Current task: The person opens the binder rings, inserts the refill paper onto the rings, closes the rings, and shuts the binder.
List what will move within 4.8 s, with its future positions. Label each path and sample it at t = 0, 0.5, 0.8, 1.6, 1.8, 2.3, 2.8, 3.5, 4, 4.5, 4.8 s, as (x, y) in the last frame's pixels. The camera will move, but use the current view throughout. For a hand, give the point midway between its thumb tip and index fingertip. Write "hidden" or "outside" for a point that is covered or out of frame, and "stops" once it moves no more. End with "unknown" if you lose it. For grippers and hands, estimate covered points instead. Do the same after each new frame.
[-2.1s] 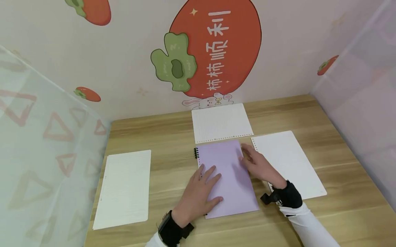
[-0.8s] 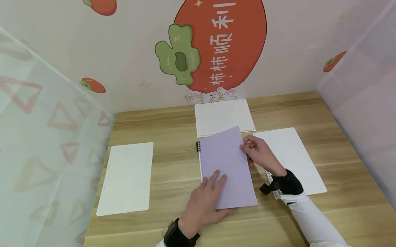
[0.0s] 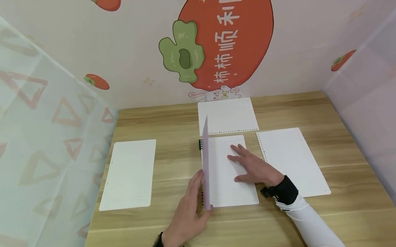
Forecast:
purple ring binder: (217, 172) (209, 172) (205, 172) stops
left hand: (204, 191) (178, 187) (162, 172) (157, 172) (157, 171) (155, 171) (157, 168) (180, 148) (196, 140) stops
right hand: (230, 169) (230, 169) (230, 169) (230, 169) (231, 169) (233, 168) (232, 168) (223, 148) (206, 140) (201, 139) (201, 139)

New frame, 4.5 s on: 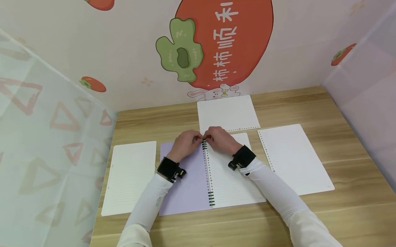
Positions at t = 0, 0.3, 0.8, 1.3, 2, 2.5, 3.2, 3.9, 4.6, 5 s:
left hand: (199, 139) (199, 140) (199, 141) (199, 141) (198, 141) (201, 151) stops
right hand: (202, 139) (202, 139) (202, 140) (202, 140) (203, 140) (204, 148) stops

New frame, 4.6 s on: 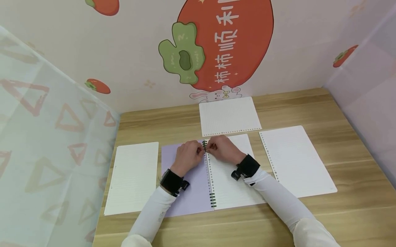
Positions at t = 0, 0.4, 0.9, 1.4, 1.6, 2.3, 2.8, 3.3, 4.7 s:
left hand: (200, 152) (200, 152) (200, 152) (201, 152) (201, 152) (197, 152) (198, 159) (207, 186) (208, 196)
right hand: (205, 150) (205, 151) (203, 151) (204, 150) (204, 150) (206, 150) (209, 155) (211, 183) (209, 195)

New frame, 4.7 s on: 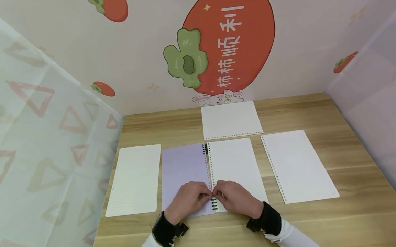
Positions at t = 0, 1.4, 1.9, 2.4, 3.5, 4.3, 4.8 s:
left hand: (209, 198) (209, 212) (209, 212) (207, 213) (207, 198) (205, 199) (212, 188)
right hand: (211, 198) (214, 213) unknown

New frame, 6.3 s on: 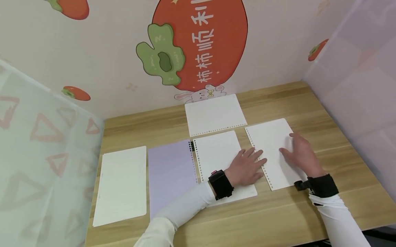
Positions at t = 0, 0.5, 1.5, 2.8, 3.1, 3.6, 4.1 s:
white punched refill sheet: (281, 153) (281, 152) (282, 149) (264, 144) (254, 145) (241, 154) (229, 160)
left hand: (262, 168) (262, 167) (263, 157) (237, 142) (228, 144) (214, 153) (202, 162)
right hand: (285, 142) (294, 137) (299, 136) (283, 136) (273, 140) (259, 145) (246, 150)

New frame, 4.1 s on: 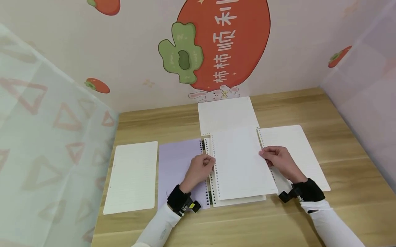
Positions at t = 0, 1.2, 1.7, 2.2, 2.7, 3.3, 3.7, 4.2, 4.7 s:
white punched refill sheet: (241, 163) (234, 166) stops
left hand: (213, 161) (206, 152) (209, 153) (208, 156) (213, 185) (214, 201) (213, 203) (217, 198) (244, 172)
right hand: (259, 153) (250, 155) (250, 156) (251, 157) (250, 158) (250, 158) (257, 154) (270, 149) (291, 147)

